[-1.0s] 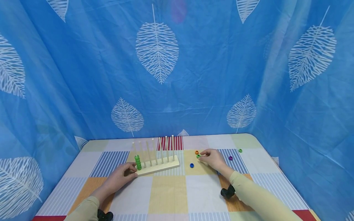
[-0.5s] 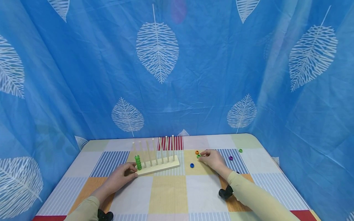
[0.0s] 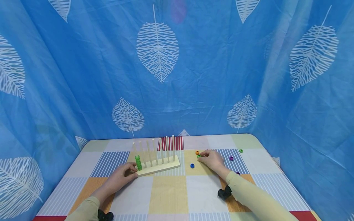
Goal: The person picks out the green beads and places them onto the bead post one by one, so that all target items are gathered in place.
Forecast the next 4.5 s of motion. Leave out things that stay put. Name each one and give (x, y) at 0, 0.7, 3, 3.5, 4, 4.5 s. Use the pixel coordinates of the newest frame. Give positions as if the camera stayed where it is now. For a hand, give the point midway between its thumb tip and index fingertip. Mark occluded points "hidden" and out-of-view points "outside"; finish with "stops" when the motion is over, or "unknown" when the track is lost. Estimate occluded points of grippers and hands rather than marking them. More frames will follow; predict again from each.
green bead: (199, 157) (199, 156) (195, 137) (190, 131) (179, 128) (172, 129)
right hand: (201, 158) (201, 158) (197, 138) (191, 133) (182, 130) (174, 131)

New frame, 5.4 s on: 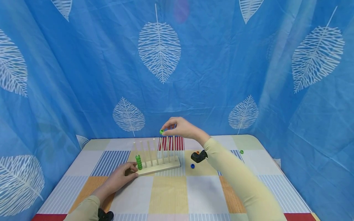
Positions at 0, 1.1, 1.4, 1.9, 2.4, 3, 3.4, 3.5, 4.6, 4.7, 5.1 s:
green bead: (162, 131) (144, 136) (141, 138) (137, 139) (134, 139) (134, 140) (133, 141) (134, 141) (137, 155) stops
right hand: (163, 133) (145, 137) (142, 139) (139, 140) (137, 139) (135, 141) (135, 142) (135, 142) (137, 138) (139, 136) (150, 129)

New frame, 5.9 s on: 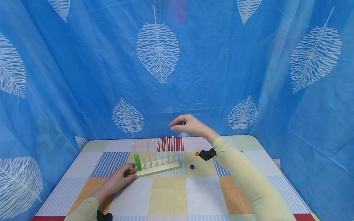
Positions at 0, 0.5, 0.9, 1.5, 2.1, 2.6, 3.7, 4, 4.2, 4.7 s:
right hand: (172, 128) (188, 128) (205, 130) (221, 138) (234, 146) (239, 149) (245, 152) stops

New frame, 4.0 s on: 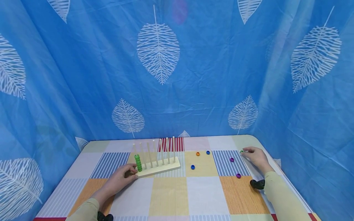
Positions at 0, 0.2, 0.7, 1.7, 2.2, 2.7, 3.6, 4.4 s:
green bead: (242, 152) (242, 152) (242, 152) (242, 152) (242, 152) (241, 152) (240, 150) (223, 140)
right hand: (246, 153) (246, 153) (245, 154) (245, 153) (246, 153) (245, 153) (242, 151) (225, 142)

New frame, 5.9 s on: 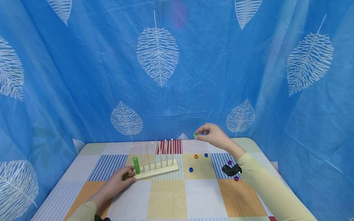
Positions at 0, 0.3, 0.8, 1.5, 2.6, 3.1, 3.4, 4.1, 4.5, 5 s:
green bead: (195, 135) (189, 135) (178, 136) (166, 136) (154, 136) (149, 138) (145, 141) (141, 141) (138, 141) (134, 143)
right hand: (196, 137) (190, 138) (179, 138) (167, 138) (155, 138) (149, 141) (145, 143) (141, 142) (139, 142) (136, 144)

